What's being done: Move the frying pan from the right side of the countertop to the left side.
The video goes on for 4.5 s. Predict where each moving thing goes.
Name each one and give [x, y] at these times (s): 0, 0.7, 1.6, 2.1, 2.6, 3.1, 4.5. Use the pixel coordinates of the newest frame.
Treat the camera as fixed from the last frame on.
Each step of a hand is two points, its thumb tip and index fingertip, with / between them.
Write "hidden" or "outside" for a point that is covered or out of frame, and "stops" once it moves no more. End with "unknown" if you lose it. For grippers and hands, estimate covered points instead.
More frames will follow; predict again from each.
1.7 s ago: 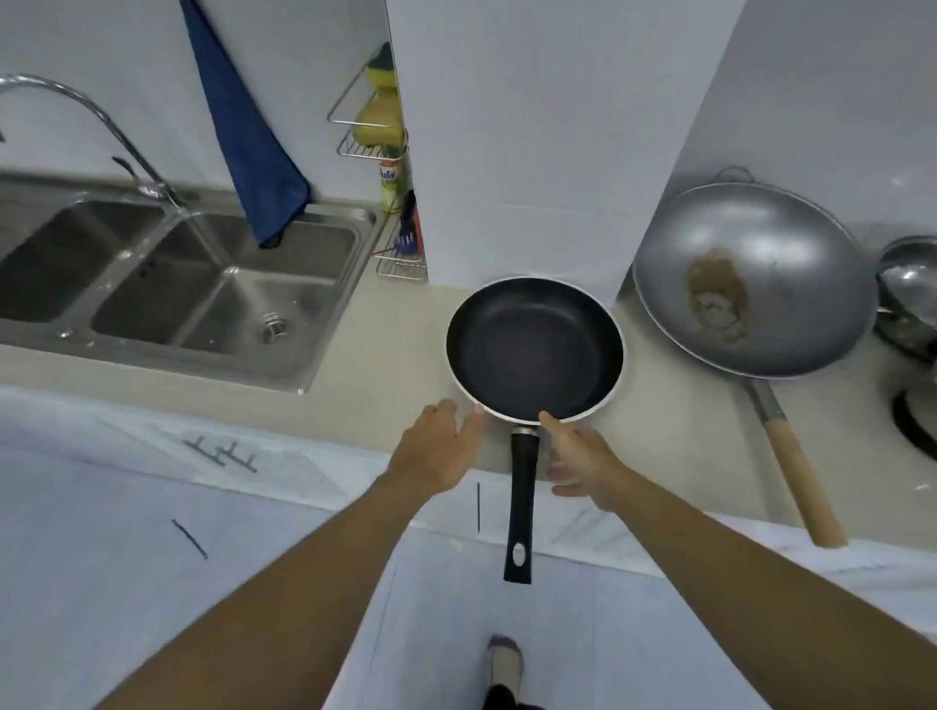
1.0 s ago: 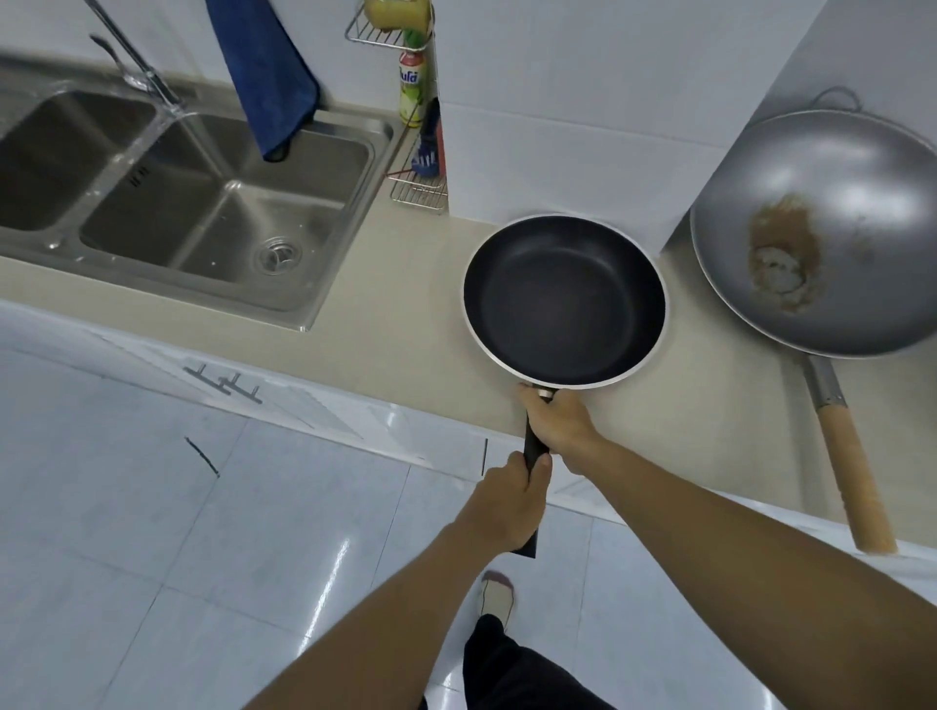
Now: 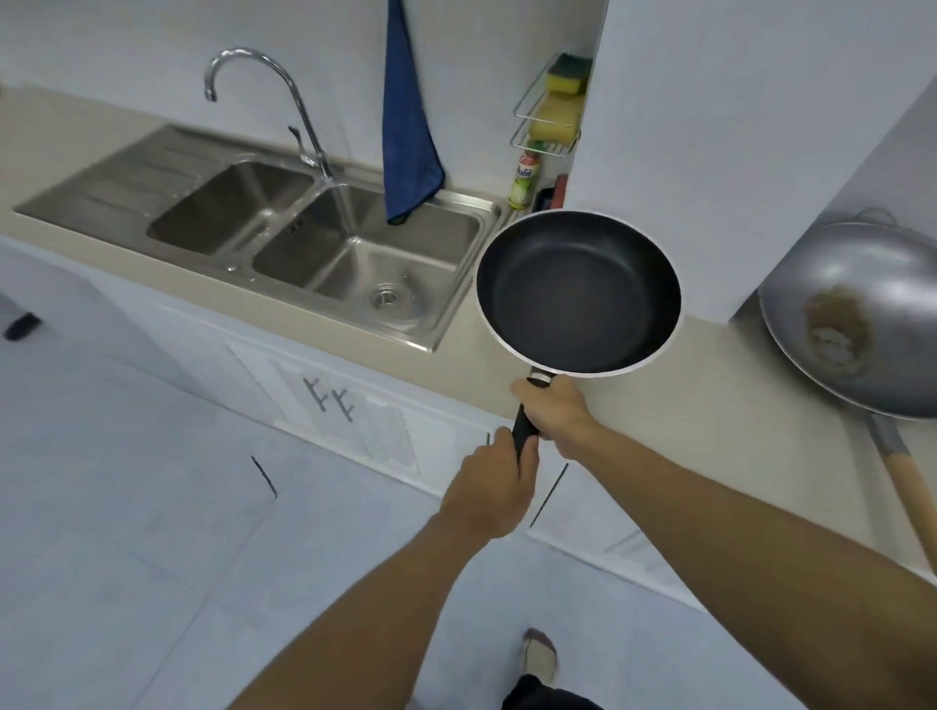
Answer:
black frying pan: [578, 293] [297, 221] [86, 145] outside outside outside outside
left hand: [534, 439]/[517, 463] [258, 389]/[263, 416] [72, 259]/[84, 289] outside outside outside outside
right hand: [515, 390]/[523, 399] [249, 340]/[260, 350] [68, 240]/[77, 247] outside outside outside outside

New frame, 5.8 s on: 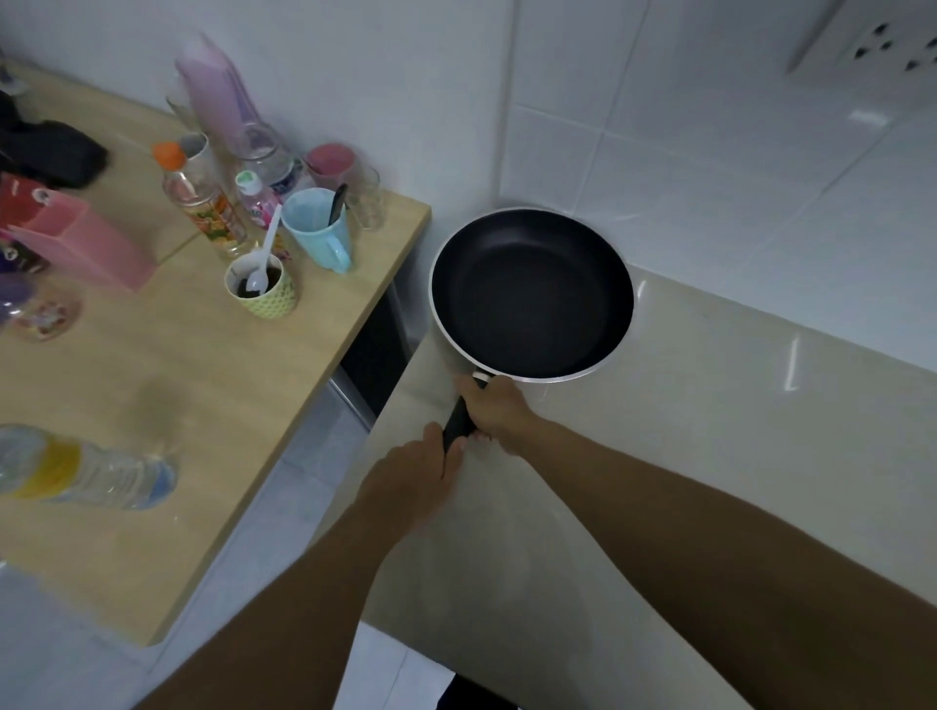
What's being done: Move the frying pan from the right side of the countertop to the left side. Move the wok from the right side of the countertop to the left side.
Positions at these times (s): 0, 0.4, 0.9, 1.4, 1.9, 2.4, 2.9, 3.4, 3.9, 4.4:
left hand: [459, 438]/[441, 451] [452, 438]/[434, 453] [456, 423]/[437, 437] [629, 407]/[608, 400] outside outside unknown
right hand: [459, 377]/[467, 403] [457, 379]/[463, 405] [469, 377]/[474, 393] [708, 426]/[715, 402] outside unknown

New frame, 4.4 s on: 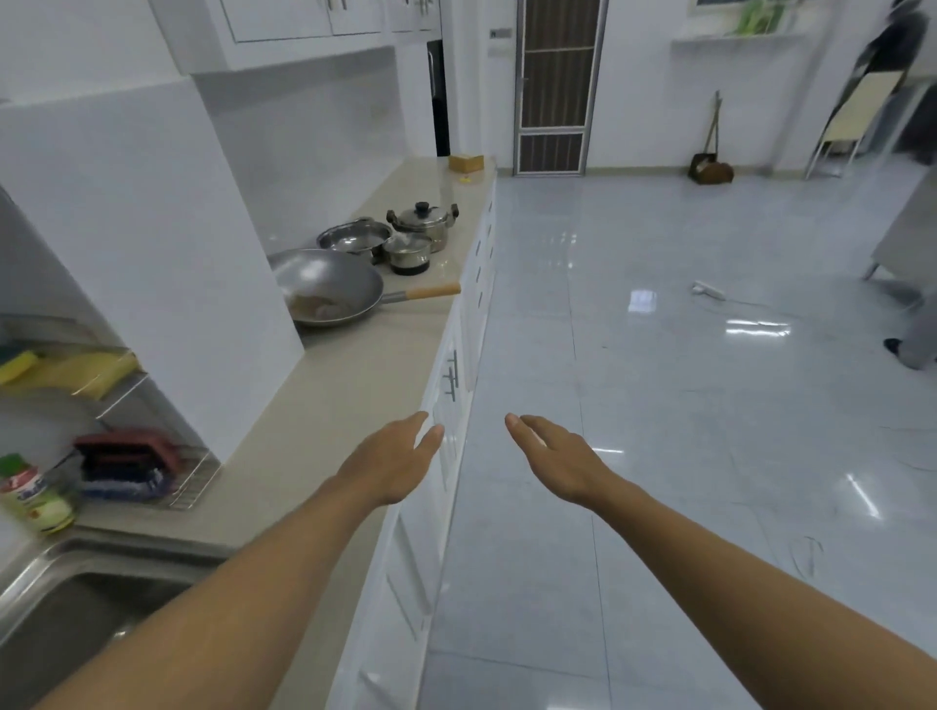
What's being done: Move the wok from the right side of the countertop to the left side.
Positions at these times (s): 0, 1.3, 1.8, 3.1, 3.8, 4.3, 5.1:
steel wok with wooden handle: [325, 288] [325, 288] [325, 288] [329, 276] [333, 267] [350, 251] [409, 270]
left hand: [439, 425]/[423, 410] [467, 260]/[462, 275] [421, 257]/[417, 269] [406, 300]/[418, 314] [412, 292]/[423, 310] [429, 280]/[440, 300] [539, 298]/[553, 319]
right hand: [512, 414]/[521, 414] [508, 240]/[507, 259] [457, 234]/[459, 252] [382, 304]/[392, 311] [377, 312]/[383, 315] [398, 298]/[402, 298] [487, 331]/[494, 331]

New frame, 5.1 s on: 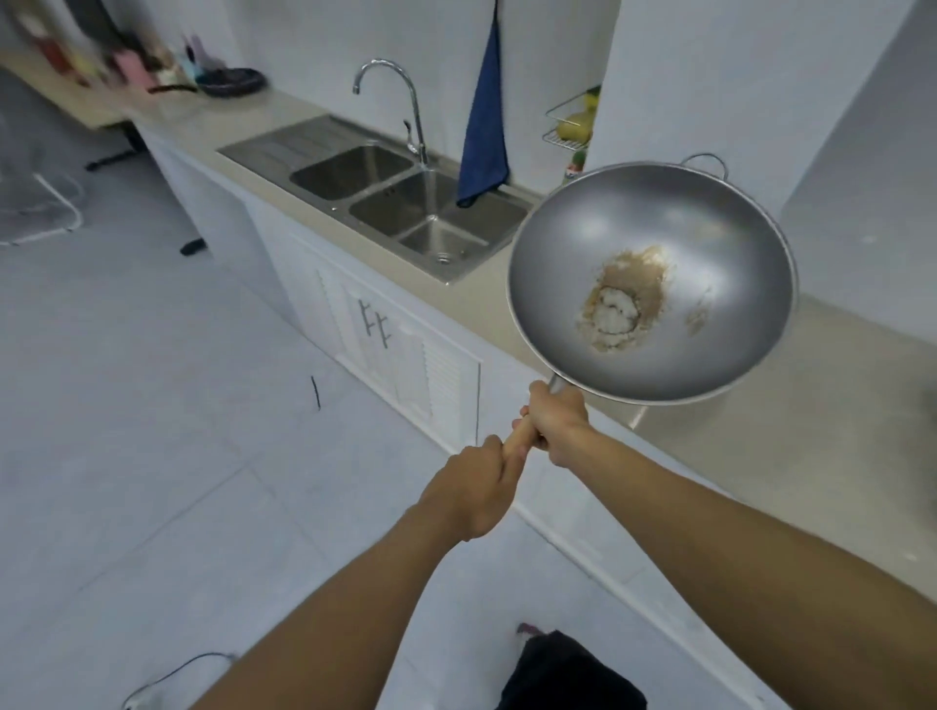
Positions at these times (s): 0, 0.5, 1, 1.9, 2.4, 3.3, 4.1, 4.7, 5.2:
steel wok with wooden handle: [651, 283] [442, 195] [335, 145] [236, 94] [214, 78] [187, 58] [187, 64] [197, 68] [208, 64]
left hand: [529, 438]/[506, 478] [380, 332]/[375, 372] [309, 260]/[312, 296] [202, 174]/[202, 205] [186, 142]/[186, 170] [144, 108]/[145, 129] [148, 100]/[146, 115] [151, 101]/[149, 114] [159, 94]/[154, 104]
right hand: [540, 388]/[535, 397] [390, 306]/[386, 315] [315, 250]/[313, 256] [222, 180]/[219, 183] [202, 154]/[206, 157] [168, 120]/[174, 127] [171, 116]/[167, 115] [173, 109]/[170, 110] [179, 102]/[176, 101]

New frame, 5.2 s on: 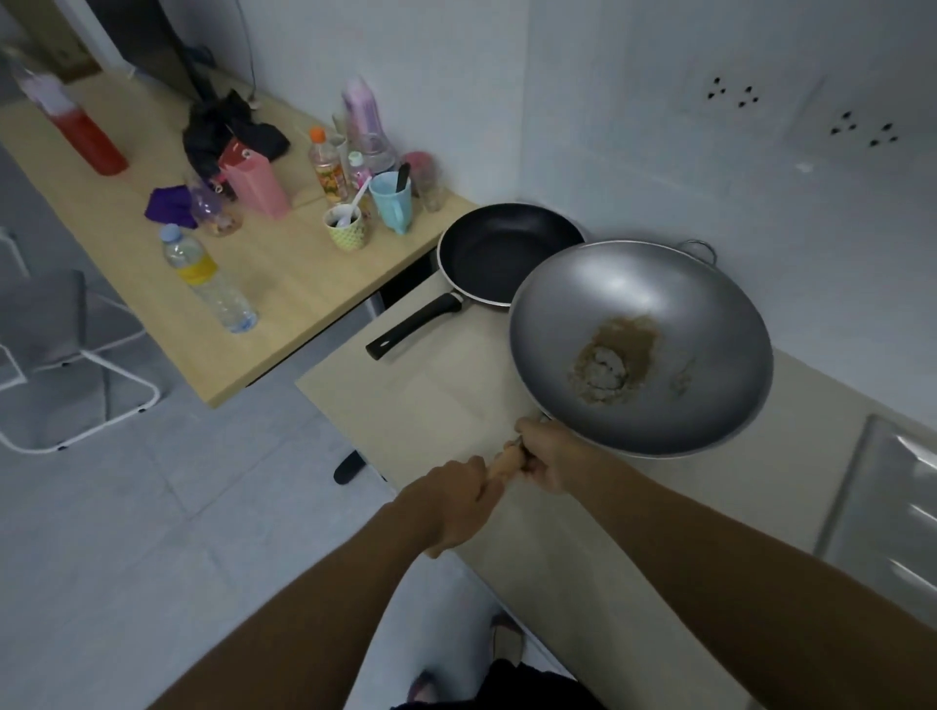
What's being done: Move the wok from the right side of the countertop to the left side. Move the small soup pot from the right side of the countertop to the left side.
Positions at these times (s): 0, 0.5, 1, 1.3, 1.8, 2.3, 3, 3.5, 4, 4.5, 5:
left hand: [505, 475]/[480, 491] [457, 403]/[433, 399] [446, 306]/[438, 296] [459, 264]/[459, 254] [470, 254]/[472, 244] [469, 257]/[476, 244] [546, 301]/[535, 302] [665, 404]/[654, 392] outside unknown
right hand: [513, 431]/[511, 436] [495, 372]/[504, 409] [507, 341]/[507, 320] [517, 319]/[524, 286] [527, 307]/[534, 279] [526, 296]/[537, 271] [604, 310]/[602, 329] [753, 466]/[779, 467] outside unknown

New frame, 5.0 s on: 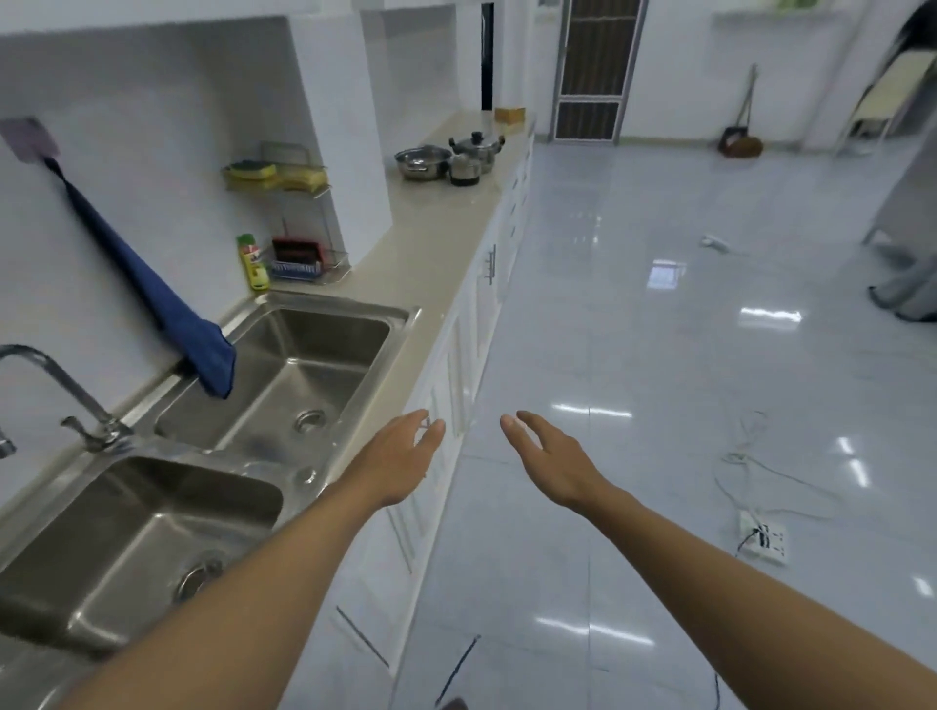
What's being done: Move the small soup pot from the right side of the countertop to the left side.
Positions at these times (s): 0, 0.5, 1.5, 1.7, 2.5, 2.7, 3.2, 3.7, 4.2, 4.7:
left hand: [441, 422]/[429, 410] [502, 314]/[492, 314] [537, 205]/[528, 213] [535, 187]/[528, 195] [528, 158]/[520, 166] [518, 154]/[509, 162] [488, 143]/[484, 152] [464, 146]/[462, 151] [458, 158]/[453, 158] [457, 151]/[450, 150]
right hand: [509, 416]/[518, 408] [550, 304]/[559, 316] [573, 196]/[576, 213] [570, 180]/[574, 197] [559, 146]/[557, 164] [546, 141]/[545, 159] [516, 130]/[515, 148] [487, 141]/[487, 146] [473, 152]/[471, 151] [470, 148]/[466, 146]

